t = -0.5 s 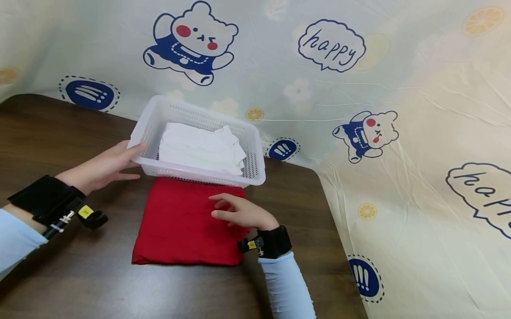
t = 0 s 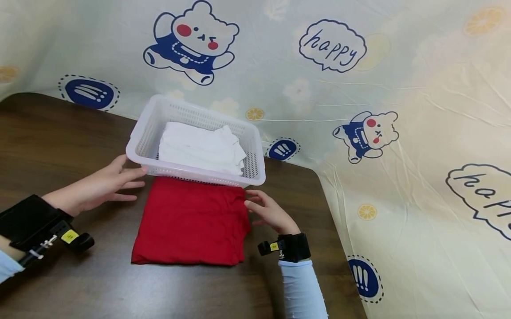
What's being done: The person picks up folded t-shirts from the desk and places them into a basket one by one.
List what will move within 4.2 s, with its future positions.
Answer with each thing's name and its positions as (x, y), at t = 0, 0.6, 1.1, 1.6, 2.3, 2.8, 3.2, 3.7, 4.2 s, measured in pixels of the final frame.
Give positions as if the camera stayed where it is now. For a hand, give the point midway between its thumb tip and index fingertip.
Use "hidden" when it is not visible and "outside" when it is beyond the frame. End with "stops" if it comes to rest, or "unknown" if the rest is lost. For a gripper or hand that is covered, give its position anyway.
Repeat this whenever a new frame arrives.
folded red t-shirt: (193, 222) (193, 222) (193, 222) (193, 221) (191, 221) (191, 221) (191, 222) (193, 215) (204, 186)
left hand: (134, 159) (138, 184) (149, 195) (167, 199) (170, 200) (165, 200) (163, 200) (161, 195) (168, 164)
right hand: (238, 198) (243, 203) (236, 208) (225, 208) (212, 211) (215, 213) (218, 212) (224, 207) (237, 182)

